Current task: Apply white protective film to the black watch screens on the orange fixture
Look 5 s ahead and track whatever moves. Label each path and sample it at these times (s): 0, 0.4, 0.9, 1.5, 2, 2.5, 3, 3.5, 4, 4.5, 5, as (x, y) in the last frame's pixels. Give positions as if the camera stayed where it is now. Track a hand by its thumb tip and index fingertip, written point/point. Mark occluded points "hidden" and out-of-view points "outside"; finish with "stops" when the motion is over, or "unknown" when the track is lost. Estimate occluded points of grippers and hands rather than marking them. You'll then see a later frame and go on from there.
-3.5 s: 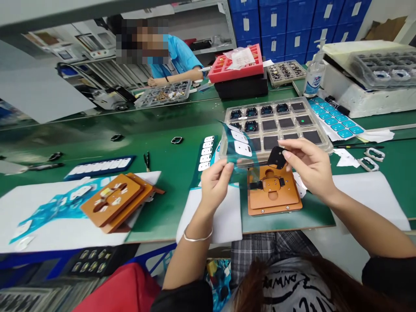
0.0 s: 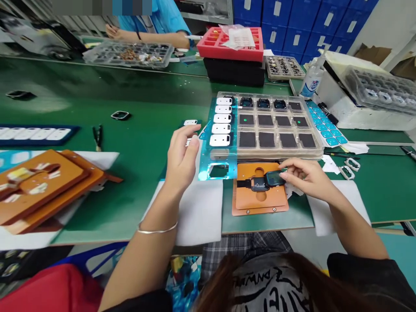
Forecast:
black watch case: (275, 178) (274, 179) (261, 182) (259, 184) (260, 184) (261, 184) (248, 192) (236, 191) (237, 198) (215, 188) (178, 135)
black and white film sticker: (259, 184) (259, 184) hidden hidden hidden hidden hidden (244, 191) (246, 198) (287, 167) hidden
left hand: (197, 138)/(202, 128) (193, 137)/(198, 127) (187, 137)/(198, 127) (198, 139)/(200, 128) (207, 143)/(206, 130) (206, 150)/(215, 129) (250, 204)/(245, 181) (251, 220)/(248, 175) (253, 220)/(251, 182) (221, 228)/(227, 170) unknown
right hand: (281, 175)/(279, 172) (272, 188)/(272, 178) (259, 190)/(259, 177) (249, 204)/(238, 164) (229, 216)/(204, 183) (259, 197)/(253, 174) (248, 208)/(252, 172) (248, 190)/(248, 177) (244, 196)/(244, 193) (288, 173)/(287, 177) (295, 178)/(284, 178)

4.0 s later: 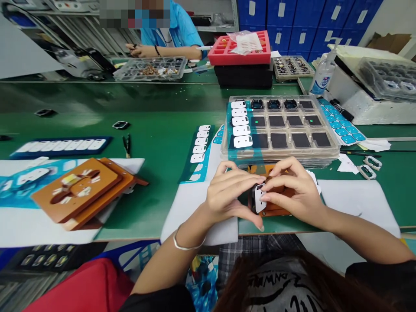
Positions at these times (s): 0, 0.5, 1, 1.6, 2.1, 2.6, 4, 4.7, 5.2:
blue film sheet with white stickers: (242, 133) (242, 133) (242, 133) (242, 133) (243, 135) (247, 141) (247, 144) (245, 154) (244, 157)
black watch case: (257, 198) (239, 189) (201, 145) (174, 113) stops
black and white film sticker: (261, 198) (301, 167) hidden hidden hidden hidden hidden hidden hidden
black and white film sticker: (243, 141) (243, 141) (243, 141) (243, 141) (243, 142) (250, 147) (296, 156) (281, 179) (275, 185)
left hand: (271, 221)/(268, 183) (242, 228)/(245, 171) unknown
right hand: (261, 197)/(260, 194) (306, 173)/(305, 177) (309, 178)/(298, 178) (307, 182)/(296, 175) (296, 166)/(292, 168) (276, 177)/(267, 179) (300, 155)/(298, 141) (282, 180)/(277, 172) (276, 181)/(274, 181)

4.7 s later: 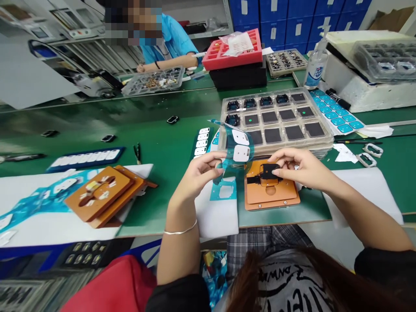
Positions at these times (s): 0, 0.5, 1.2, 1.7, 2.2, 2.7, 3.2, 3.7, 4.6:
blue film sheet with white stickers: (235, 151) (234, 153) (216, 141) (219, 136) (226, 137) stops
black watch case: (232, 120) (232, 120) (232, 120) (233, 120) (278, 161) (284, 170) (280, 177) (289, 157) (283, 171)
left hand: (226, 171)/(228, 161) (233, 173)/(229, 172) (216, 150)/(212, 128) (207, 143)/(213, 131) (210, 140)/(216, 135) (213, 148)/(214, 143) (203, 142)/(196, 136) (206, 147)/(196, 136) (210, 151)/(194, 133)
right hand: (273, 172)/(269, 166) (270, 175)/(268, 175) (251, 124)/(241, 127) (234, 125)/(229, 119) (284, 155)/(276, 143) (282, 162)/(273, 147) (279, 186)/(276, 170) (294, 151)/(283, 151) (292, 165)/(275, 165)

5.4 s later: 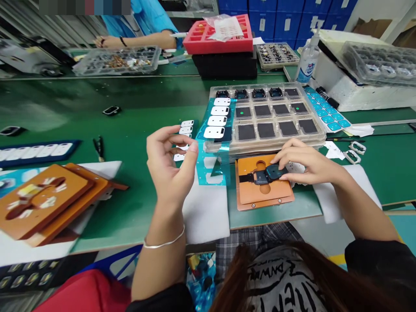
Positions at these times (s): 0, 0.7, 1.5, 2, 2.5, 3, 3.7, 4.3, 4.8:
black watch case: (276, 172) (264, 176) (264, 175) (261, 177) (258, 179) (250, 170) (239, 187) (244, 192) (227, 178)
black and white film sticker: (261, 178) hidden hidden hidden hidden (251, 173) (246, 187) (251, 196) (285, 168)
left hand: (197, 147)/(180, 129) (199, 147)/(184, 132) (195, 147)/(178, 131) (189, 142)/(176, 131) (189, 143)/(174, 129) (250, 204)/(239, 163) (249, 211)/(239, 172) (250, 217)/(251, 185) (231, 204)/(211, 175)
right hand: (281, 180)/(282, 174) (265, 183)/(264, 175) (276, 189)/(264, 161) (236, 215)/(205, 188) (248, 184)/(240, 170) (259, 171)/(258, 166) (247, 182)/(242, 179) (246, 186)/(253, 188) (287, 167)/(288, 164)

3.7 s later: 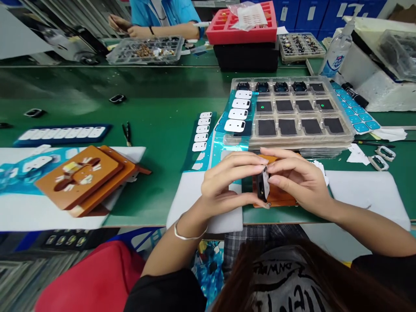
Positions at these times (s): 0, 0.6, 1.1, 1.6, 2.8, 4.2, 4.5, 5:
black watch case: (263, 185) (268, 190) (254, 175) (265, 183) (276, 205) (274, 203) (274, 205) (276, 207)
black and white film sticker: (266, 185) (270, 194) (308, 169) hidden hidden hidden hidden hidden
left hand: (270, 210)/(269, 170) (272, 217)/(277, 184) (255, 202)/(240, 171) (262, 210)/(266, 193) (267, 226)/(277, 185) (265, 214)/(269, 199) (268, 220)/(273, 196) (268, 220)/(278, 195)
right hand: (271, 180)/(266, 177) (270, 184)/(276, 187) (315, 169)/(318, 166) (312, 154)/(309, 160) (285, 193)/(277, 199) (276, 194)/(281, 194) (276, 198)/(281, 195) (270, 207)/(284, 198)

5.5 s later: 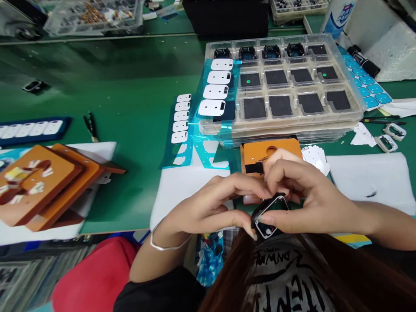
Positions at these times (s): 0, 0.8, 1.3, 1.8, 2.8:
black watch case: (270, 217) (250, 212) (250, 214) (247, 216) (270, 199)
left hand: (258, 236)/(269, 202) (224, 210)/(245, 189) (218, 224)/(249, 194) (222, 238)/(245, 203) (257, 235)/(260, 205)
right hand: (257, 219)/(275, 203) (258, 251)/(254, 202) (266, 239)/(277, 210) (268, 217)/(265, 210) (263, 257)/(288, 223)

